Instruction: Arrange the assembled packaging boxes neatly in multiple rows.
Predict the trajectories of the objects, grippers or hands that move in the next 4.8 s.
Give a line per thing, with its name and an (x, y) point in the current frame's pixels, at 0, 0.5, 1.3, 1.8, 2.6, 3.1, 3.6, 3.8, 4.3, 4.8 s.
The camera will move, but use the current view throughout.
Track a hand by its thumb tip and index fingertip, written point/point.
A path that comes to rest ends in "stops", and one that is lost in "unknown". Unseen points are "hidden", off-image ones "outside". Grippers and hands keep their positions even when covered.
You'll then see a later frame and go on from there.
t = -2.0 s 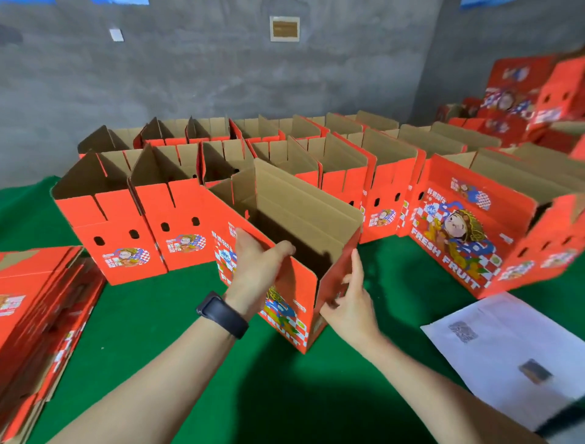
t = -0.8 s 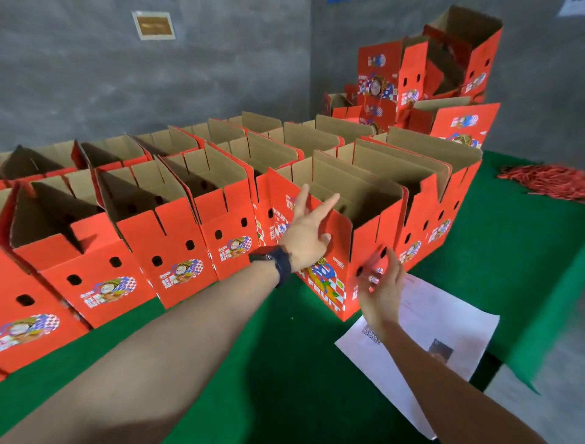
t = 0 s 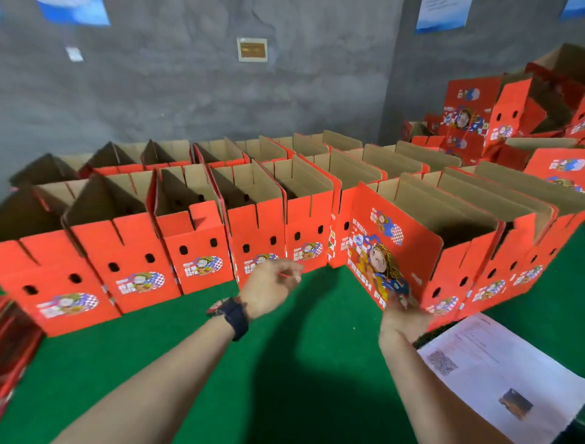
red fresh fruit cardboard box: outside outside outside outside hidden outside (18, 335) (59, 336) (27, 359) outside
left hand: (296, 277)/(301, 275) outside outside outside outside outside outside outside outside outside
right hand: (389, 293)/(406, 304) (11, 339)/(12, 340) outside outside outside (109, 236)/(103, 225) (229, 243)/(225, 230) (244, 250)/(249, 228) (155, 261)/(174, 249) (174, 234)/(188, 242)

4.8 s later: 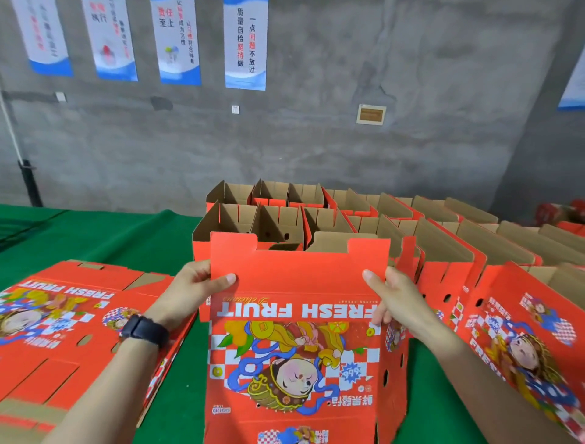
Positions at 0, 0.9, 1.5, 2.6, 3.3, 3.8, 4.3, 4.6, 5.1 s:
red fresh fruit cardboard box: (302, 343) (312, 360) (313, 368) (307, 367) (307, 379) (307, 378) (305, 377) (302, 374) (306, 358)
left hand: (234, 276)/(237, 276) (214, 274)/(237, 304) (230, 338)/(243, 304) (260, 310)/(269, 286) (280, 310)/(265, 289) (278, 317)/(259, 289) (274, 295)/(258, 279) (250, 287)/(243, 306) (232, 272)/(219, 294)
right hand: (361, 271)/(364, 280) (399, 293)/(420, 336) (388, 331)/(392, 314) (378, 289)/(375, 287) (349, 316)/(346, 293) (345, 331)/(351, 300) (365, 288)/(360, 280) (375, 355)/(370, 375) (387, 339)/(377, 365)

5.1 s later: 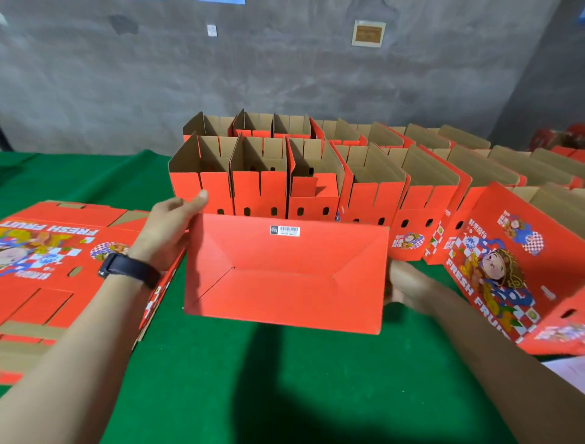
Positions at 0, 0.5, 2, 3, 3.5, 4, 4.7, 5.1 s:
red fresh fruit cardboard box: (287, 273) (296, 260) (503, 263) (503, 265) (525, 268) (486, 258) stops
red fresh fruit cardboard box: (59, 270) (59, 270) (59, 270) (59, 270) (59, 270) (59, 270) (59, 270) (57, 299)
left hand: (207, 193)/(194, 214) (217, 282)/(228, 272) (461, 257)/(466, 229) (484, 237)/(488, 229) (468, 241)/(462, 233) (302, 253)/(305, 252) (54, 294)/(51, 280) (83, 331)/(61, 302)
right hand: (365, 254)/(355, 278) (366, 303)/(368, 250) (500, 338)/(566, 309) (512, 320)/(560, 298) (441, 297)/(471, 259) (416, 273)/(453, 243) (115, 298)/(124, 275) (106, 273)/(120, 268)

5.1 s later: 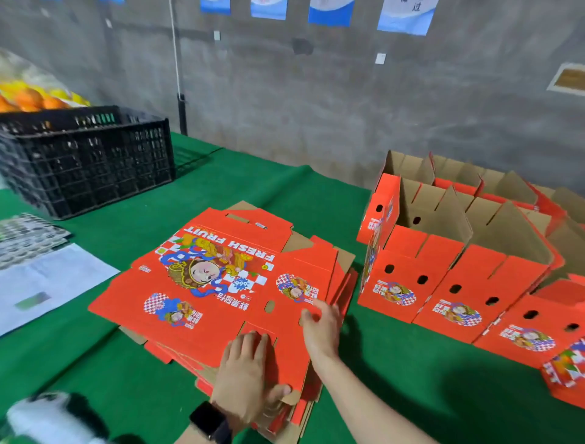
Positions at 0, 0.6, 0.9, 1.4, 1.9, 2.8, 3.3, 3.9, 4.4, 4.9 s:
red fresh fruit cardboard box: (224, 293) (235, 292) (243, 266) (362, 280) (463, 350) (478, 368) (504, 384) (486, 394) (488, 401) (488, 405)
left hand: (296, 386)/(265, 327) (292, 377)/(277, 343) (277, 319)/(265, 301) (287, 201)/(280, 220) (447, 289)/(446, 301) (507, 351)/(523, 337) unknown
right hand: (303, 310)/(310, 305) (320, 310)/(326, 320) (334, 272)/(334, 276) (565, 326)/(564, 314) outside outside outside outside outside outside

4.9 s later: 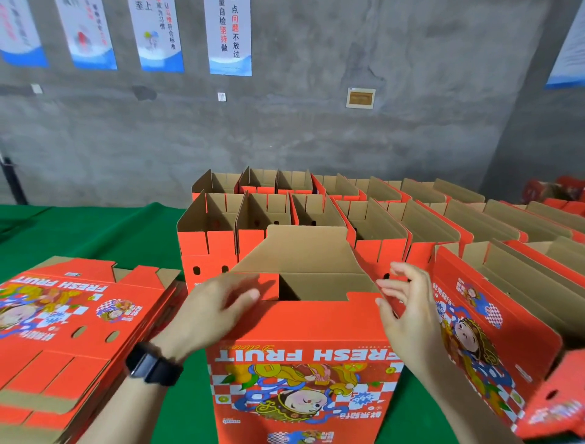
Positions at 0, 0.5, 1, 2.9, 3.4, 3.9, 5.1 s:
red fresh fruit cardboard box: (306, 348) (306, 345) (307, 354) hidden (292, 353) (305, 337) (462, 341)
left hand: (255, 292)/(261, 270) (253, 289)/(265, 250) (254, 275)/(252, 282) unknown
right hand: (385, 298)/(391, 266) (366, 294)/(360, 308) (333, 270)/(325, 271) unknown

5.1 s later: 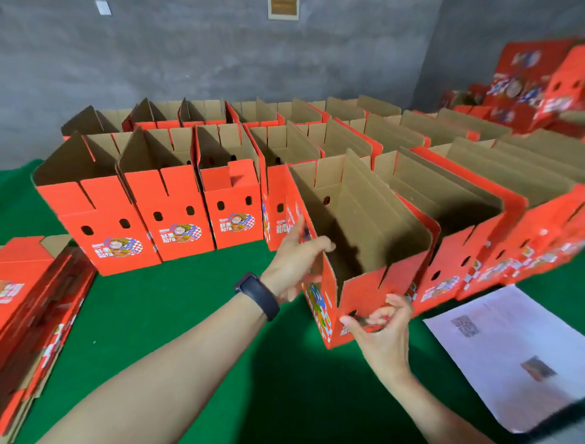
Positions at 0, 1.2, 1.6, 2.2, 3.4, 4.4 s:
red fresh fruit cardboard box: (356, 247) (387, 233) (336, 229) stops
red fresh fruit cardboard box: (23, 279) (23, 279) (23, 279) (23, 279) outside outside
left hand: (336, 247)/(325, 216) (341, 212)/(349, 219) (185, 272)/(192, 272) outside outside outside
right hand: (341, 325)/(383, 297) (357, 287)/(362, 258) (260, 267)/(267, 246) (4, 346)/(23, 322) outside (46, 194)/(61, 156)

